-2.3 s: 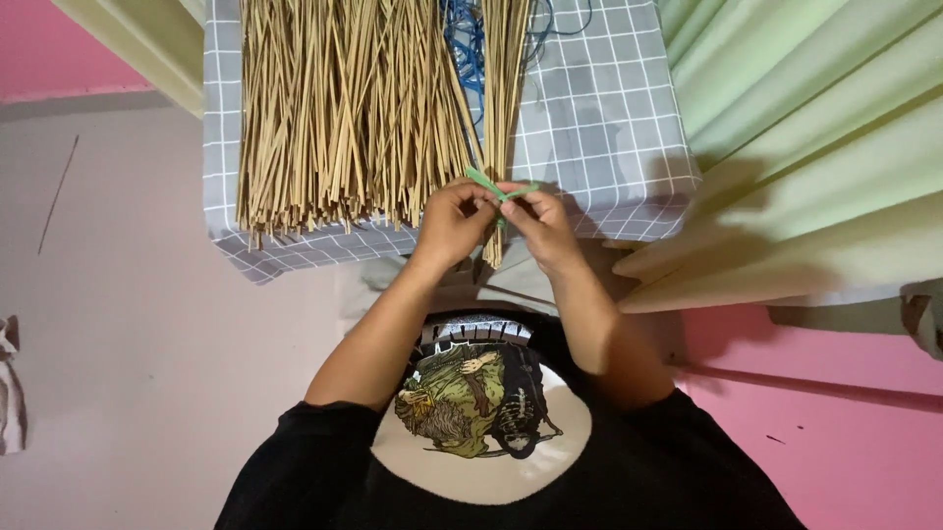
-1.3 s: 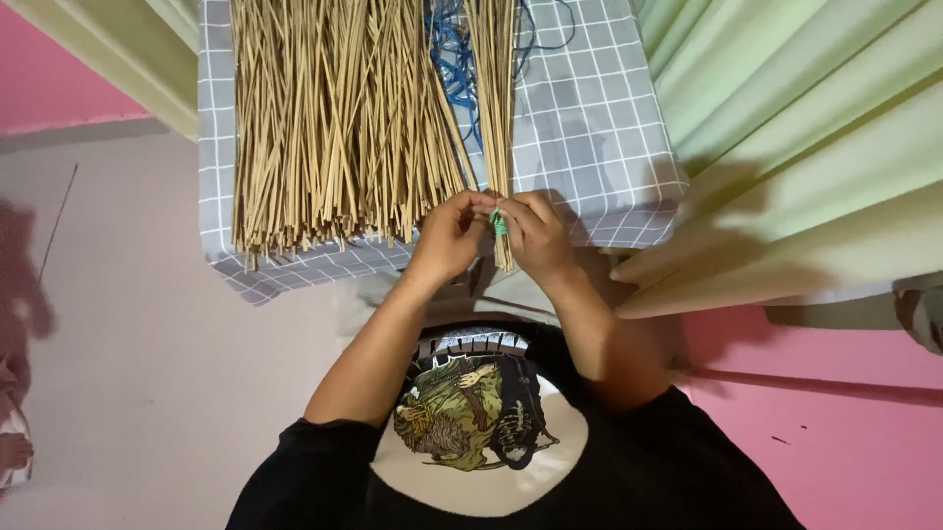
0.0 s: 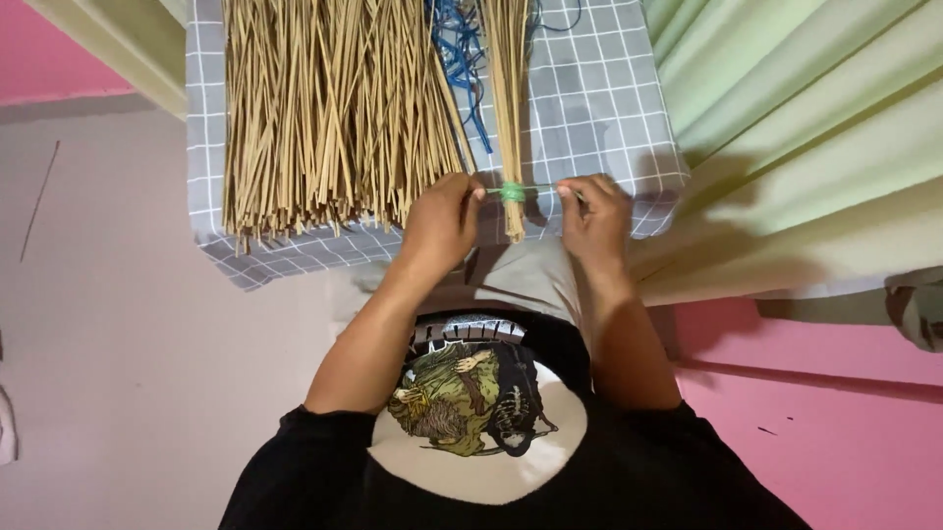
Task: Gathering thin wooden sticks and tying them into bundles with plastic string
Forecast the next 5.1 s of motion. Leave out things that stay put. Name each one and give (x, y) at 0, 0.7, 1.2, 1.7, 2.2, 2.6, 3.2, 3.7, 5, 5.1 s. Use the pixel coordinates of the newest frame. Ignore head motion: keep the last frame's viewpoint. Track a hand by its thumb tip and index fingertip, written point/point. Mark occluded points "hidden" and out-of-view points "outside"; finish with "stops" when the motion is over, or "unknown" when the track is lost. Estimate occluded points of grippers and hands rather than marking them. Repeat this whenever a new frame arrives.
tied bundle of thin wooden sticks: (508, 96) (552, 96) (655, 63) (616, 54) (598, 53) stops
green plastic string: (511, 191) (586, 192) (669, 140) (629, 126) (616, 137) stops
loose bunch of thin wooden sticks: hidden hidden hidden hidden hidden hidden (242, 97) (191, 104) (296, 126) (312, 124)
left hand: (475, 194)/(480, 198) (512, 228)/(519, 212) (504, 239)/(512, 226) (491, 249)/(500, 235) (198, 159)/(193, 151) (253, 136)/(244, 145) (243, 138)/(240, 152) (213, 140)/(208, 150) (377, 220)/(393, 234) (377, 217)/(395, 231)
right hand: (562, 185)/(557, 187) (602, 202)/(600, 158) (672, 151)/(693, 120) (630, 139)/(655, 108) (587, 243)/(610, 216) (512, 269)/(515, 246) (512, 273)/(513, 250) (515, 272)/(518, 249) (417, 304)/(417, 320) (420, 312)/(413, 326)

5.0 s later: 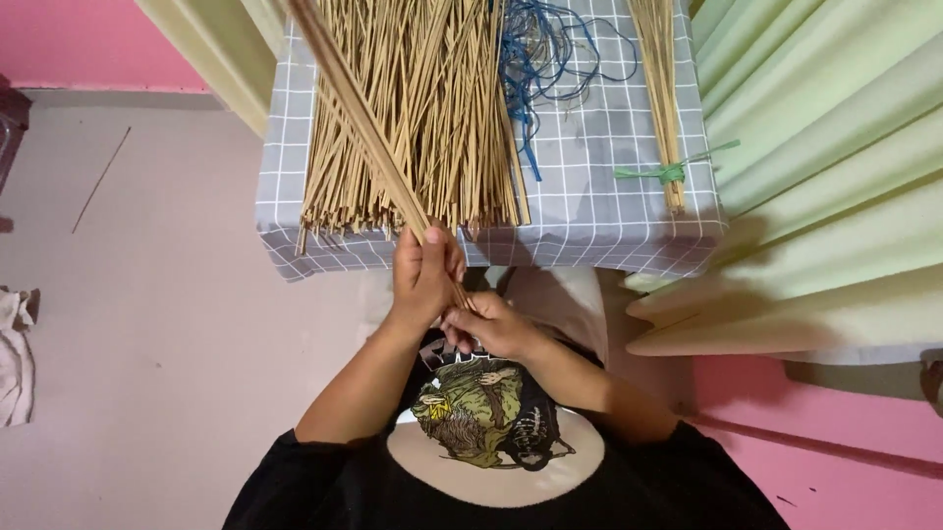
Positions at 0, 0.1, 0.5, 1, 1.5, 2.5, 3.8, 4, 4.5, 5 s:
loose bunch of thin wooden sticks: (368, 132) (383, 133) (494, 130) (483, 132) (474, 140) (512, 141) (618, 156) (603, 146) (625, 151) (608, 143)
left hand: (428, 227)/(440, 241) (428, 223)/(443, 239) (488, 252)/(502, 259) (466, 249)/(479, 256) (479, 256)/(490, 266) (481, 258)/(491, 268) (479, 256)/(491, 255) (498, 272)/(506, 267) (502, 280)/(512, 280) (502, 281)/(512, 283)
right hand: (450, 312)/(447, 328) (454, 319)/(444, 332) (487, 272)/(473, 275) (505, 261)/(496, 249) (536, 229)/(523, 241) (555, 232)/(538, 229) (544, 230)/(533, 237) (519, 236)/(509, 242) (558, 223)/(546, 222) (517, 245)/(517, 239)

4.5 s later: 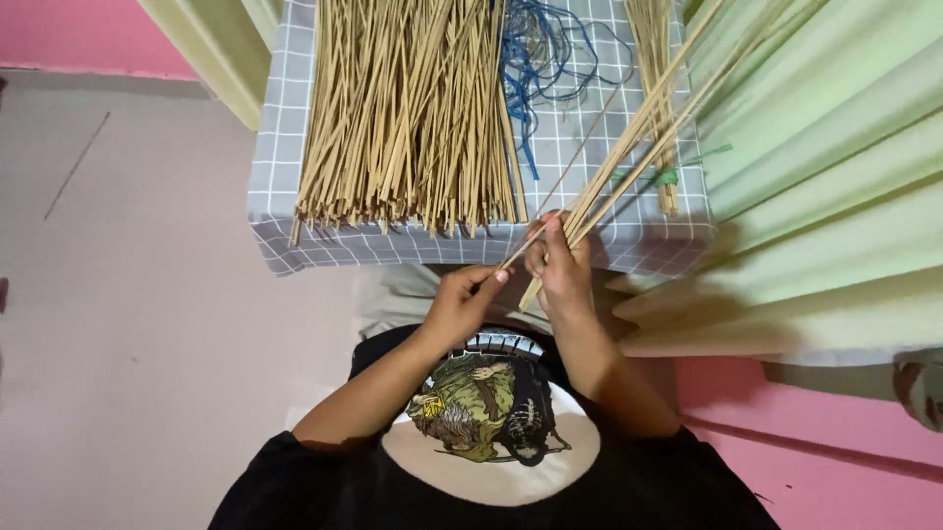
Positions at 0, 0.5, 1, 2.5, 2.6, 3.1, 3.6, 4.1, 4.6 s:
loose bunch of thin wooden sticks: (626, 150) (609, 142) (761, 85) (678, 88) (678, 86) (681, 82) (547, 140) (613, 138) (597, 138)
small handful of thin wooden sticks: hidden hidden hidden (302, 67) (299, 66) (250, 46) (385, 96) (398, 113) (434, 126)
left hand: (502, 276)/(512, 277) (503, 278)/(512, 280) (420, 247)/(424, 237) (303, 123)/(302, 139) (297, 121)/(296, 133) (254, 61)/(273, 67) (387, 108)/(409, 111) (409, 132)/(431, 134) (495, 213)/(504, 208)
right hand: (559, 221)/(547, 220) (517, 242)/(517, 237) (712, 78)/(700, 106) (629, 132)/(610, 153) (630, 130)/(612, 153) (627, 134)/(608, 154) (509, 220)/(487, 233) (514, 234)/(490, 216) (492, 246)/(482, 240)

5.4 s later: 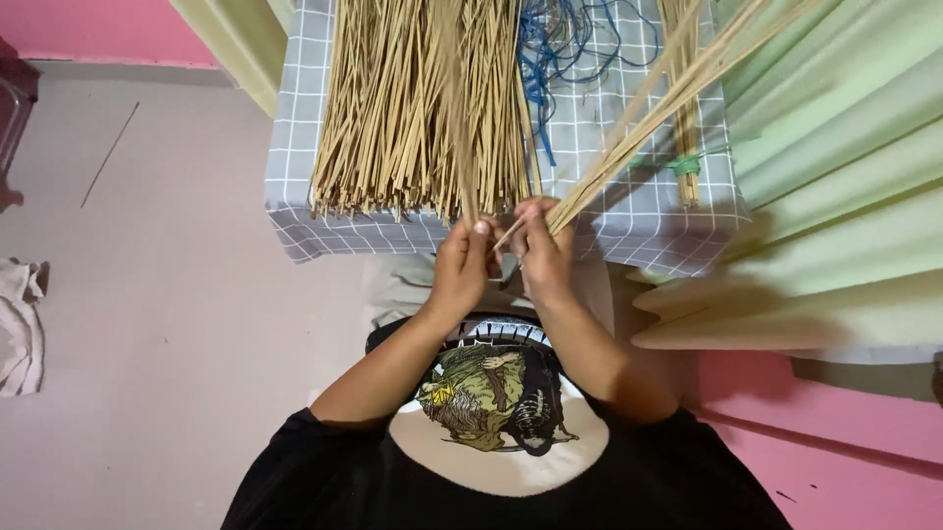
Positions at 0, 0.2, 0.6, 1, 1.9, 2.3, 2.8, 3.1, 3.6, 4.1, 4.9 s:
loose bunch of thin wooden sticks: (645, 127) (674, 124) (625, 116) (643, 108) (624, 113) (659, 110) (714, 104) (684, 86) (686, 82) (676, 80) (677, 81)
small handful of thin wooden sticks: (461, 132) (475, 130) (541, 141) (492, 150) (557, 147) hidden hidden hidden hidden hidden hidden
left hand: (481, 222)/(499, 227) (475, 224)/(495, 222) (501, 236)/(509, 259) (487, 233)/(505, 237) (498, 240)/(502, 273) (488, 239)/(496, 267) (497, 251)/(501, 259) (487, 261)/(492, 271) (306, 100)/(301, 108) (320, 119)/(319, 128) (317, 115)/(314, 126)
right hand: (538, 203)/(520, 209) (565, 196)/(549, 200) (515, 209)/(516, 206) (554, 193)/(535, 233) (521, 211)/(515, 210) (561, 198)/(540, 201) (607, 153)/(608, 156) (616, 128)/(617, 150) (632, 129)/(620, 161) (623, 133)/(615, 155) (623, 132)/(613, 157)

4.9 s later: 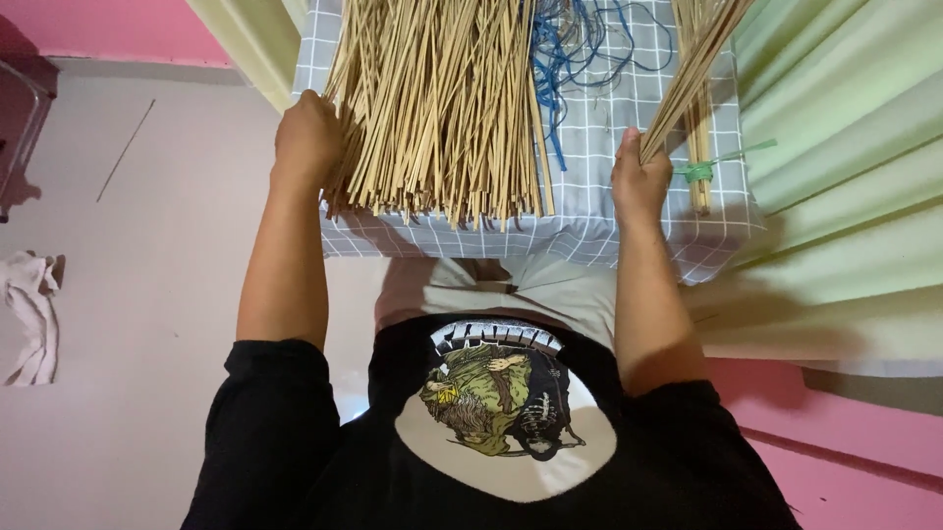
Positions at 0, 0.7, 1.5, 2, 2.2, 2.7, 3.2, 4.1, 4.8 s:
loose bunch of thin wooden sticks: (690, 79) (687, 84) (608, 111) (637, 113) (640, 118) (633, 118) (660, 123) (686, 77) (700, 89)
small handful of thin wooden sticks: (337, 71) (295, 57) (546, 114) (478, 138) (510, 145) (558, 137) (590, 122) hidden hidden
left hand: (324, 108)/(321, 119) (286, 92)/(280, 88) (495, 212)/(505, 227) (466, 215)/(485, 224) (482, 223)/(503, 236) (501, 240)/(512, 267) (489, 231)/(502, 253) (513, 263)/(519, 246) (349, 140)/(341, 139)
right hand: (633, 131)/(622, 155) (634, 131)/(622, 155) (511, 190)/(506, 186) (545, 189)/(535, 194) (527, 196)/(521, 186) (521, 198)/(519, 211) (557, 190)/(540, 180) (632, 115)/(624, 136) (632, 137)/(613, 163)

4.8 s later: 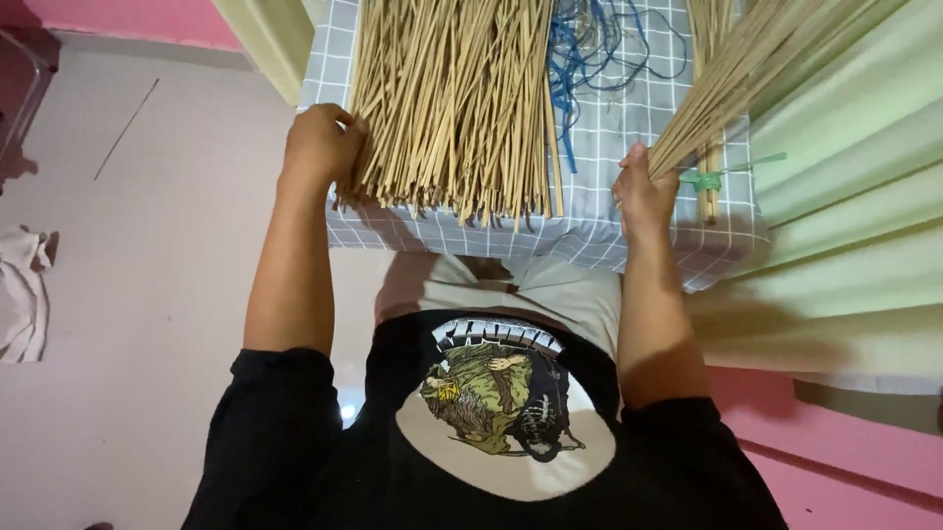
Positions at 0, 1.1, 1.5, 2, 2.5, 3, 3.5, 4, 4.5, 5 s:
loose bunch of thin wooden sticks: (713, 100) (717, 102) (670, 101) (780, 117) (709, 92) (708, 101) (713, 103) (716, 105) (636, 121) (584, 140)
small handful of thin wooden sticks: hidden (271, 45) (511, 108) hidden hidden hidden hidden hidden hidden hidden
small handful of thin wooden sticks: hidden hidden hidden hidden hidden hidden (338, 54) (276, 32) (454, 108) (470, 128)
left hand: (358, 132)/(350, 130) (260, 96)/(264, 102) (477, 192)/(497, 203) (416, 209)/(419, 203) (343, 104)/(338, 122) (351, 100)/(351, 121) (332, 97)/(335, 101) (275, 60)/(289, 63) (458, 138)/(473, 121) (476, 175)/(493, 155)
right hand: (642, 144)/(622, 169) (648, 141)/(626, 166) (587, 163)/(594, 145) (684, 132)/(681, 129) (639, 142)/(628, 153) (636, 149)/(625, 159) (639, 151)/(627, 159) (640, 148)/(627, 159) (541, 199)/(531, 195) (500, 233)/(494, 227)

